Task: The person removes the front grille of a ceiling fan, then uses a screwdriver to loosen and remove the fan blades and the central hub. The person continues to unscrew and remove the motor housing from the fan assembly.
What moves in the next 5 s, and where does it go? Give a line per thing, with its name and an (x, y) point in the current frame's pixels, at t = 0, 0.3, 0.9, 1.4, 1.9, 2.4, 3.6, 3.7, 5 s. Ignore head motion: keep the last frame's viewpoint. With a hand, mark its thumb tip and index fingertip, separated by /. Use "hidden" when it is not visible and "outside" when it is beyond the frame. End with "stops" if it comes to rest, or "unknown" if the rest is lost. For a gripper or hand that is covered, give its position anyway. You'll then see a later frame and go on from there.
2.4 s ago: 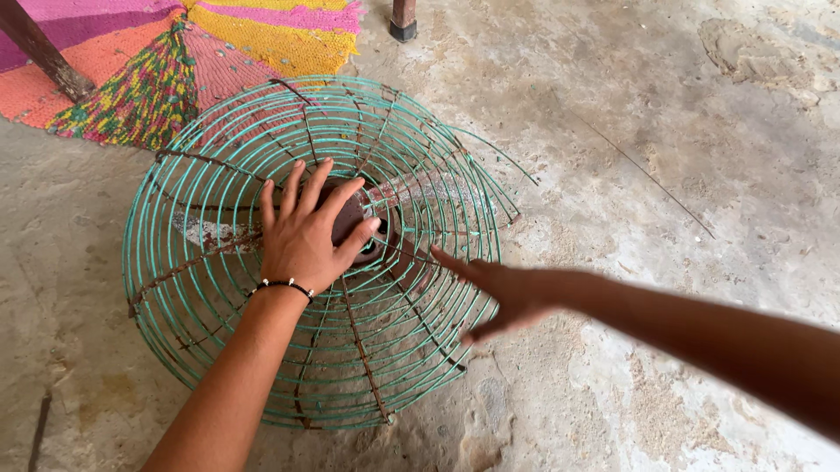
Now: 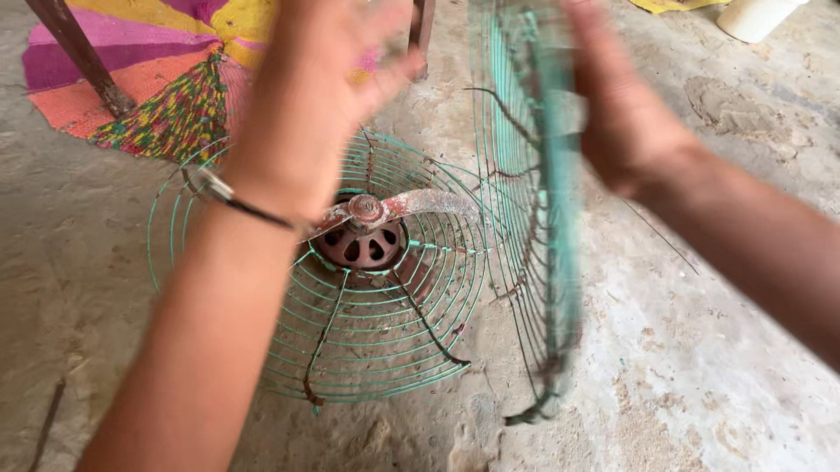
green wire front grille: (538, 203) (636, 177) (618, 244) (609, 275) (572, 291) stops
green-handled screwdriver: (46, 430) (46, 430) (46, 430) (46, 430) (46, 430) (46, 430) (46, 430) (46, 430) (235, 198)
left hand: (384, 43)/outside (531, 211)/(519, 145) (332, 201)/(314, 170) (331, 226)/(316, 194) (330, 232)/(317, 199) (320, 226)/(315, 199) (64, 290)/(82, 291) (61, 306)/(62, 303) (331, 15)/(329, 1)
right hand: (587, 8)/(529, 57) (723, 43)/(674, 79) unknown

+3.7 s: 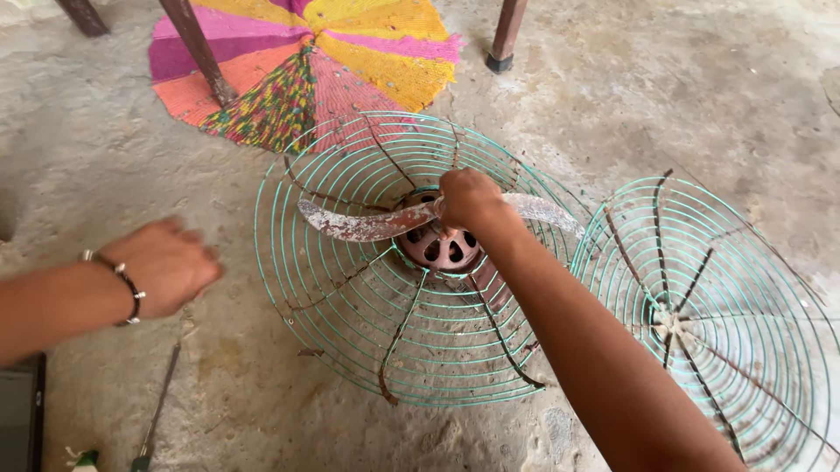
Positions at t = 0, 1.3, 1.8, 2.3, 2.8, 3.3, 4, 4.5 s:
green-handled screwdriver: (154, 426) (410, 225) (412, 212) (403, 253) (398, 236) (406, 230) (394, 200) (403, 213)
left hand: (191, 292)/(191, 289) (475, 5)/outside (390, 219)/(421, 172) (341, 283)/(405, 249) (350, 259)/(397, 228) (347, 252)/(399, 224) (350, 225)/(395, 203) (356, 238)/(399, 213)
right hand: (448, 238)/(447, 198) (414, 201)/(382, 196) (466, 223)/(462, 187) (463, 227)/(446, 179) (462, 225)/(447, 177) (461, 226)/(446, 177) (467, 221)/(465, 170) (464, 225)/(460, 174)

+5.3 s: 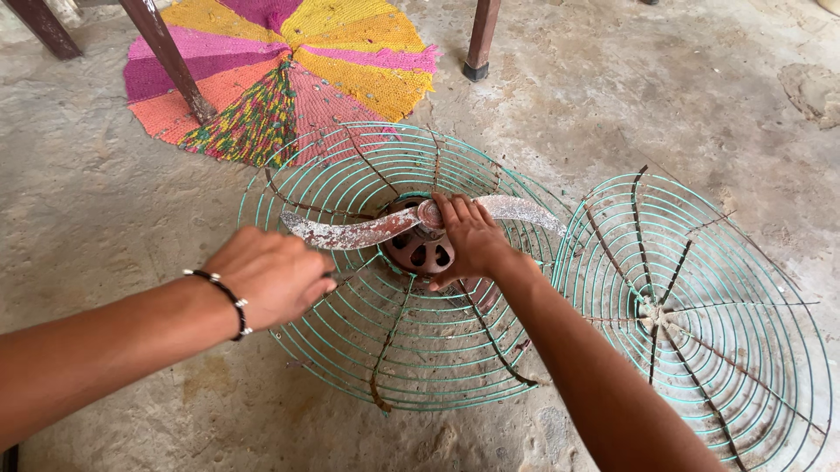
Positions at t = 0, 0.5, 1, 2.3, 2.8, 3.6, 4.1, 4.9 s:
green-handled screwdriver: (339, 279) (372, 247) (390, 251) (445, 347) (426, 352) (418, 334) stops
left hand: (326, 282)/(310, 278) (331, 286)/(365, 240) (334, 298)/(386, 246) (446, 310)/(422, 281) (435, 306)/(416, 266) (432, 295)/(422, 260) stops
right hand: (435, 293)/(439, 192) (431, 277)/(437, 192) (432, 278)/(437, 191) (425, 274)/(433, 292) (418, 277)/(426, 297) (418, 266)/(429, 289) (417, 267)/(433, 289) (417, 263)/(426, 285)

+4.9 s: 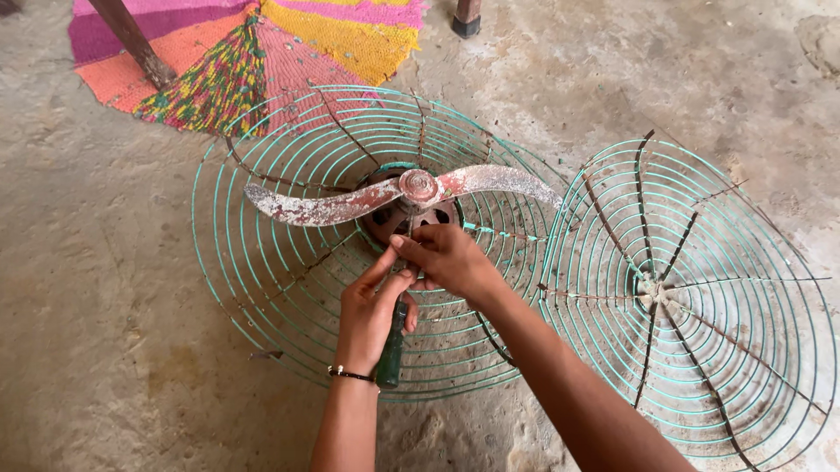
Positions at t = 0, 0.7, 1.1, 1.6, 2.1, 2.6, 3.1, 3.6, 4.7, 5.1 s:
green wire front grille: (675, 296) (675, 296) (675, 296) (675, 296) (675, 296) (675, 296) (675, 296) (675, 296) (675, 296) (696, 314)
green-handled screwdriver: (396, 315) (419, 319) (415, 304) (419, 287) (402, 254) (407, 246) (403, 249) (371, 261) (328, 178) (389, 179)
left hand: (407, 274)/(405, 241) (408, 269)/(419, 300) (422, 288)/(435, 312) (440, 290)/(426, 300) (406, 295)/(394, 244) (406, 311)/(400, 256) (403, 295)/(399, 251) (363, 275)/(364, 258) (357, 199)/(326, 188) (385, 216)/(367, 188)
right hand: (396, 242)/(407, 265) (407, 240)/(405, 255) (411, 226)/(398, 238) (416, 218)/(401, 230) (405, 210)/(399, 230) (430, 217)/(405, 166) (433, 214)/(405, 170) (423, 228)/(409, 171) (525, 237)/(578, 165) (548, 248)/(590, 188)

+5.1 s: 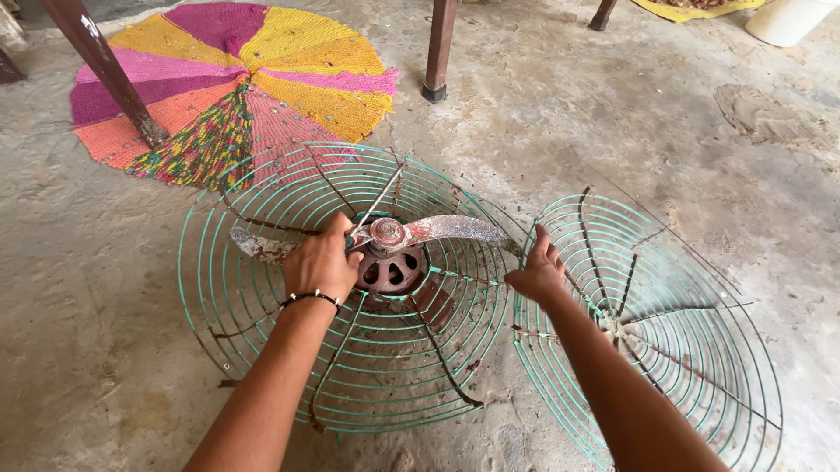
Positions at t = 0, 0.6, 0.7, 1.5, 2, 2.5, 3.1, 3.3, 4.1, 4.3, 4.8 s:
green wire front grille: (637, 333) (710, 355) (683, 357) stops
fan with blades and rear grille: (386, 267) (383, 269) (382, 269) (370, 274) (370, 280) (370, 280) (370, 274) (367, 273) (375, 271) stops
green-handled screwdriver: (361, 223) (350, 220) (337, 218) (286, 301) (262, 307) (235, 328) (335, 312) (328, 335) (318, 305) (328, 300) (296, 316)
left hand: (358, 256)/(341, 232) (350, 251)/(333, 232) (342, 248)/(324, 234) (305, 310)/(284, 300) (280, 319)/(270, 314) (265, 331)/(255, 333) (342, 327)/(334, 348) (333, 346)/(323, 351) (311, 326)/(314, 299) (323, 320)/(325, 294) (290, 332)/(291, 313)
right hand: (511, 281)/(544, 226) (557, 283)/(594, 236) (511, 261)/(527, 210) (364, 266)/(369, 226) (365, 273)/(343, 239) (374, 285)/(337, 248) (399, 267)/(402, 222) (390, 267)/(405, 220) (399, 256)/(413, 213) stops

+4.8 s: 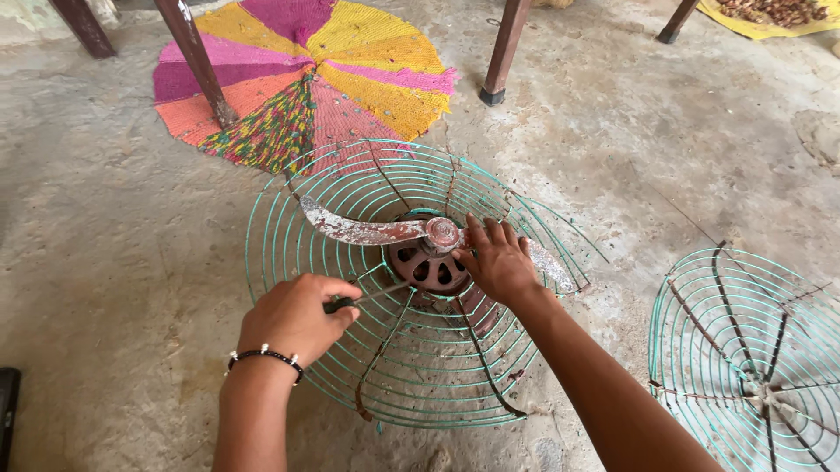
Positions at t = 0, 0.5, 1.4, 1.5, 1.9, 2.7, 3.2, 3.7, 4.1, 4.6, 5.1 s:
green-handled screwdriver: (361, 299) (379, 269) (408, 262) (408, 263) (408, 266) (409, 272) (417, 268) (423, 264) (423, 261) (429, 264) (421, 261)
left hand: (355, 313)/(355, 295) (368, 281)/(370, 270) (387, 280)/(386, 271) (397, 276)/(395, 259) (388, 294)/(382, 293) (376, 292)/(377, 285) (383, 296)/(395, 276) (385, 298)/(393, 280) (382, 296)/(388, 280) (390, 299)/(405, 277) (374, 276)/(398, 257)
right hand: (454, 254)/(471, 214) (455, 254)/(474, 215) (456, 255)/(472, 214) (456, 255)/(470, 213) (462, 257)/(467, 216) (458, 257)/(469, 224) (457, 256)/(471, 224) (456, 255)/(470, 224) (456, 254)/(470, 225) (441, 271)/(462, 212) (434, 274)/(456, 219)

